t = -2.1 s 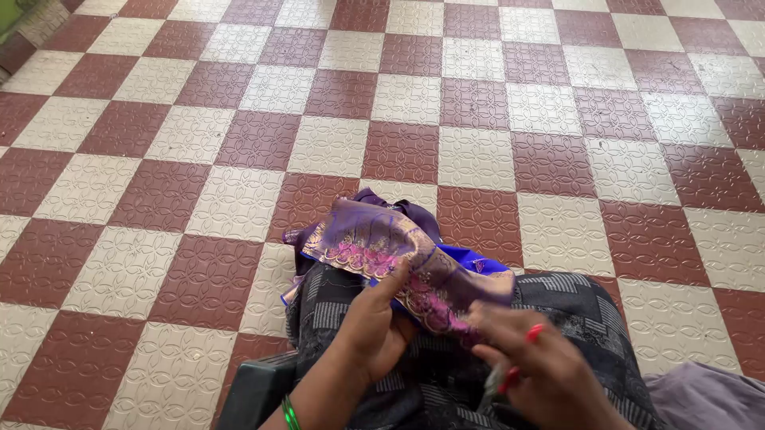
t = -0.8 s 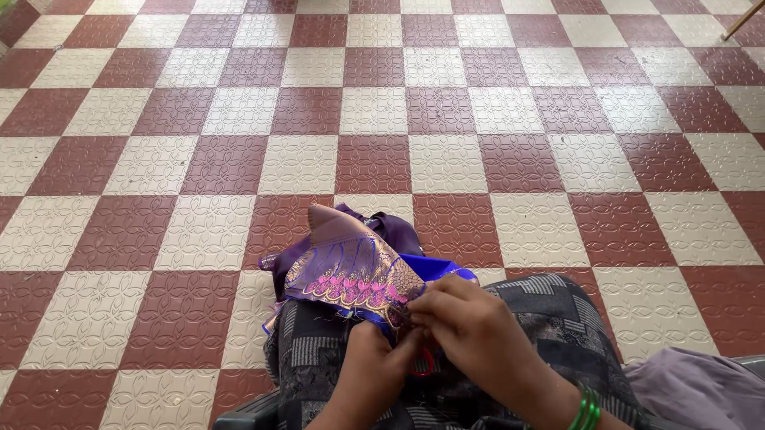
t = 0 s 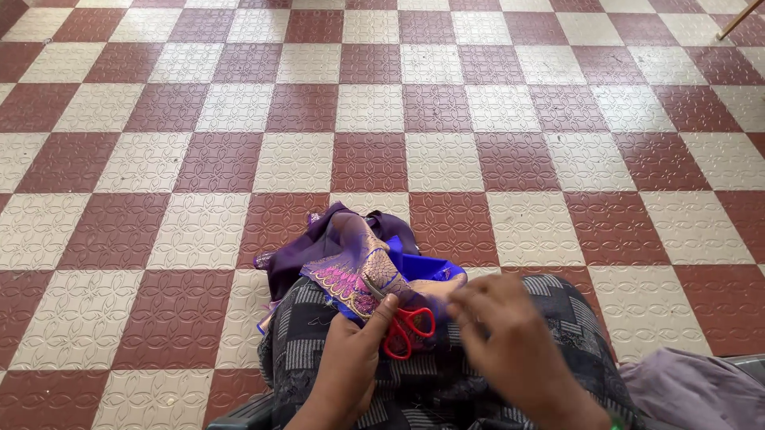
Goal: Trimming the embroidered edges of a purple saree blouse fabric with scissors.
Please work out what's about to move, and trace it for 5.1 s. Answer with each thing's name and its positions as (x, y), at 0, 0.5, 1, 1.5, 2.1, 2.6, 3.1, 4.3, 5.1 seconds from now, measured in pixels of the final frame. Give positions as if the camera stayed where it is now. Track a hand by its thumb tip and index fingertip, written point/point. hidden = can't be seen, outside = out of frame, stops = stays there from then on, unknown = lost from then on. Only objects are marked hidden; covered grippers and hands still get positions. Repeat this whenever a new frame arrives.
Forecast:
red-handled scissors: (396, 314) (440, 313) (445, 339) (441, 330) (488, 334) (451, 344) (454, 350) (456, 333) (463, 345)
purple and blue embroidered blouse fabric: (368, 272) (375, 281) (386, 278) (389, 277) (392, 280) (387, 276) (389, 277) stops
left hand: (394, 301)/(405, 302) (361, 294)/(402, 295) (375, 305)/(398, 302) (393, 314)/(409, 286) (378, 307)/(397, 278) (403, 324)/(402, 283) (398, 318)/(388, 284) (410, 338)/(412, 297) (405, 336)/(402, 288)
right hand: (453, 314)/(456, 292) (426, 334)/(433, 285) (456, 368)/(453, 322) (445, 362)/(457, 323) (485, 358)/(505, 331) (459, 372)/(463, 341) (462, 383)/(474, 348) (470, 355)/(464, 322) (487, 373)/(469, 329)

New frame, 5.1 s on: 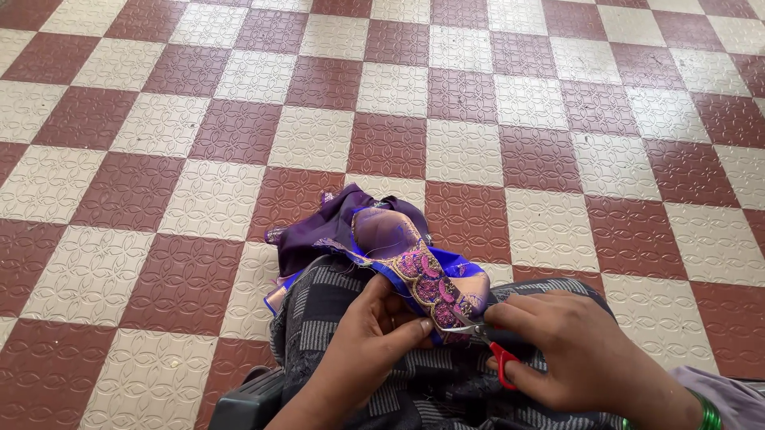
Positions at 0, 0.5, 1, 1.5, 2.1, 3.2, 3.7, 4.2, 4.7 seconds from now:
red-handled scissors: (484, 334) (497, 340) (491, 315) (482, 323) (498, 290) (482, 314) (475, 327) (495, 314) (478, 325)
purple and blue embroidered blouse fabric: (416, 265) (418, 268) (416, 270) (414, 270) (415, 271) (417, 269) (431, 279) (435, 280) (425, 273)
left hand: (427, 321)/(425, 273) (420, 311)/(417, 270) (424, 319)/(422, 273) (426, 321)/(421, 273) (430, 325)/(426, 275) (431, 332)/(429, 278) (431, 356)/(450, 299) (431, 359)/(454, 304) (436, 331)/(441, 327)
right hand: (507, 365)/(491, 319) (528, 341)/(507, 321) (510, 337)/(494, 307) (500, 347)/(487, 306) (511, 315)/(501, 288) (497, 339)/(484, 307) (494, 348)/(485, 311) (517, 332)/(508, 293) (499, 352)/(487, 309)

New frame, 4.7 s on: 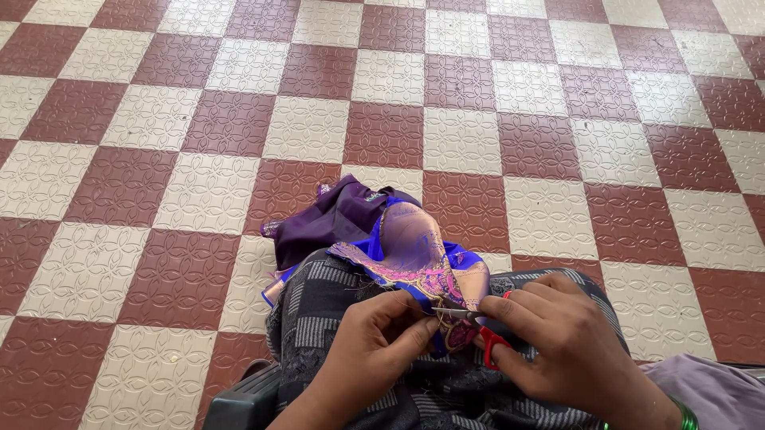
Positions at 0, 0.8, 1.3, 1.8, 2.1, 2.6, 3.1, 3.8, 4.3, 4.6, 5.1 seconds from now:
red-handled scissors: (476, 319) (473, 320) (483, 318) (482, 307) (481, 305) (484, 302) (467, 321) (549, 249) (466, 318) (481, 319) (492, 304)
purple and blue embroidered blouse fabric: (421, 268) (423, 265) (423, 267) (422, 268) (421, 268) (420, 269) (418, 267) (415, 267) (415, 264) (423, 267) (446, 268)
left hand: (433, 326)/(438, 322) (430, 322)/(426, 326) (423, 316)/(422, 321) (426, 318)/(428, 315) (429, 318)/(430, 317) (426, 314)/(426, 314) (425, 310)/(420, 313) (425, 306)/(427, 303) (421, 305)/(425, 309) (447, 335)/(443, 338) (422, 309)/(428, 312)
right hand: (497, 346)/(484, 303) (492, 349)/(483, 307) (498, 344)/(492, 309) (494, 333)/(491, 294) (493, 328)/(483, 297) (499, 328)/(488, 293) (481, 348)/(479, 311) (536, 267)/(551, 254) (470, 348)/(468, 306) (471, 339)/(469, 304) (477, 321)/(483, 293)

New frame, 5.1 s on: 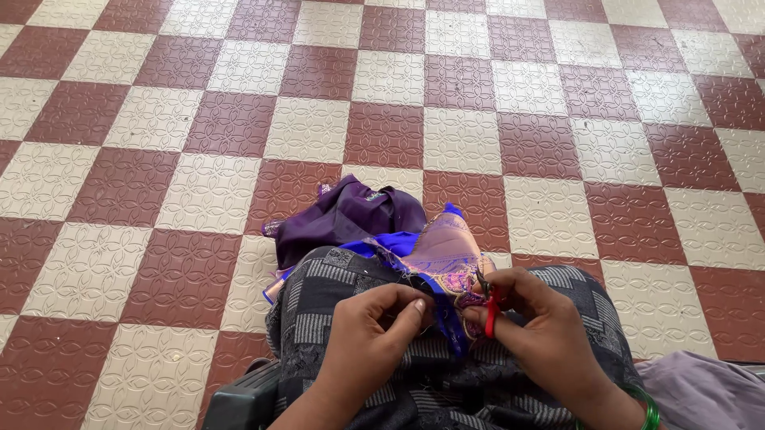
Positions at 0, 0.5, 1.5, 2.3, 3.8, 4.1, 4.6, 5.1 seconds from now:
red-handled scissors: (490, 301) (491, 304) (492, 312) (505, 304) (497, 302) (490, 314) (480, 325) (470, 325)
purple and blue embroidered blouse fabric: (445, 265) (443, 264) (429, 265) (417, 261) (426, 274) (426, 277) (429, 276) (432, 275)
left hand: (420, 306)/(426, 308) (414, 315)/(417, 310) (412, 286)/(426, 273) (407, 282)/(433, 277) (396, 285)/(429, 290) (395, 286)/(431, 293) (402, 302)/(417, 287) (408, 285)/(445, 298)
right hand: (475, 318)/(481, 290) (476, 318)/(479, 294) (474, 335)/(481, 307) (493, 323)/(510, 292) (500, 324)/(506, 293) (507, 333)/(501, 303) (498, 343)/(490, 315) (487, 347)/(479, 313)

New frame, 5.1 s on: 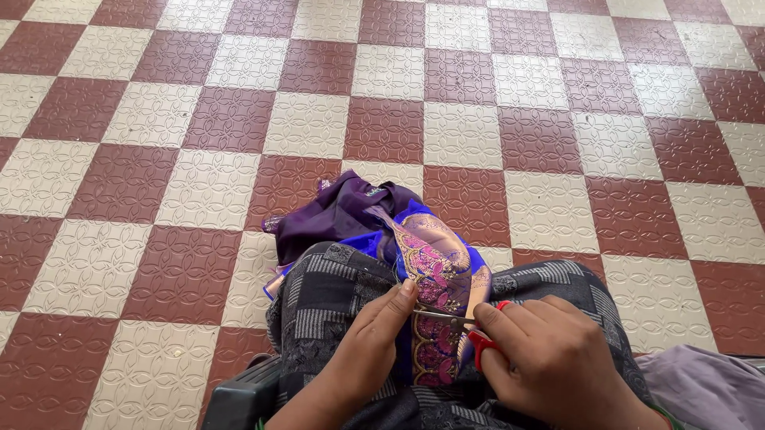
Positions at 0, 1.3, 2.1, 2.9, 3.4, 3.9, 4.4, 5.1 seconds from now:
red-handled scissors: (471, 325) (485, 317) (480, 312) (492, 334) (564, 356) (505, 318) (493, 316) (502, 305)
left hand: (409, 285)/(446, 298) (442, 335)/(447, 297) (439, 319)/(430, 325) (437, 319)/(434, 328) (434, 316)/(421, 332) (416, 297)/(434, 294) (434, 316)/(444, 304) (433, 311)/(440, 299)
right hand: (488, 347)/(481, 313) (503, 339)/(496, 306) (497, 330)/(489, 299) (497, 364)/(491, 321) (534, 388)/(545, 353) (526, 336)/(513, 300) (510, 333)/(500, 303) (498, 333)/(502, 298)

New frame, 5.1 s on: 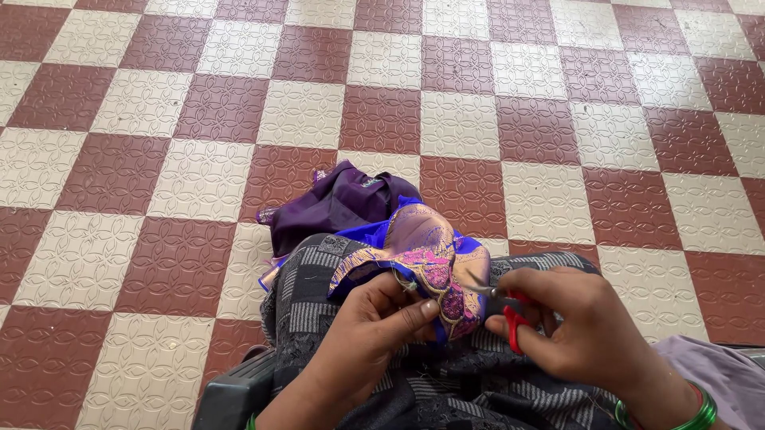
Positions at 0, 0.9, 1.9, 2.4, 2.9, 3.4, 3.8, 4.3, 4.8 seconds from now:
red-handled scissors: (500, 297) (490, 290) (524, 282) (528, 281) (488, 324) (487, 325) (491, 307) (546, 263) (490, 325)
purple and blue embroidered blouse fabric: (424, 260) (419, 261) (422, 276) (427, 265) (441, 281) (444, 281) (451, 278) (455, 280) (439, 274)
left hand: (429, 304)/(437, 292) (426, 300)/(435, 285) (390, 315)/(425, 278) (397, 280)/(432, 271) (411, 290)/(451, 298) (421, 293)/(455, 309) (432, 299)/(465, 304) (455, 346)/(448, 357) (426, 309)/(428, 313)
right hand: (495, 325)/(500, 290) (492, 311)/(488, 288) (497, 308)/(480, 263) (498, 306)/(507, 272) (510, 342)/(493, 302) (506, 343)/(488, 305) (510, 333)/(500, 289) (539, 283)/(531, 259) (488, 359)/(482, 303)

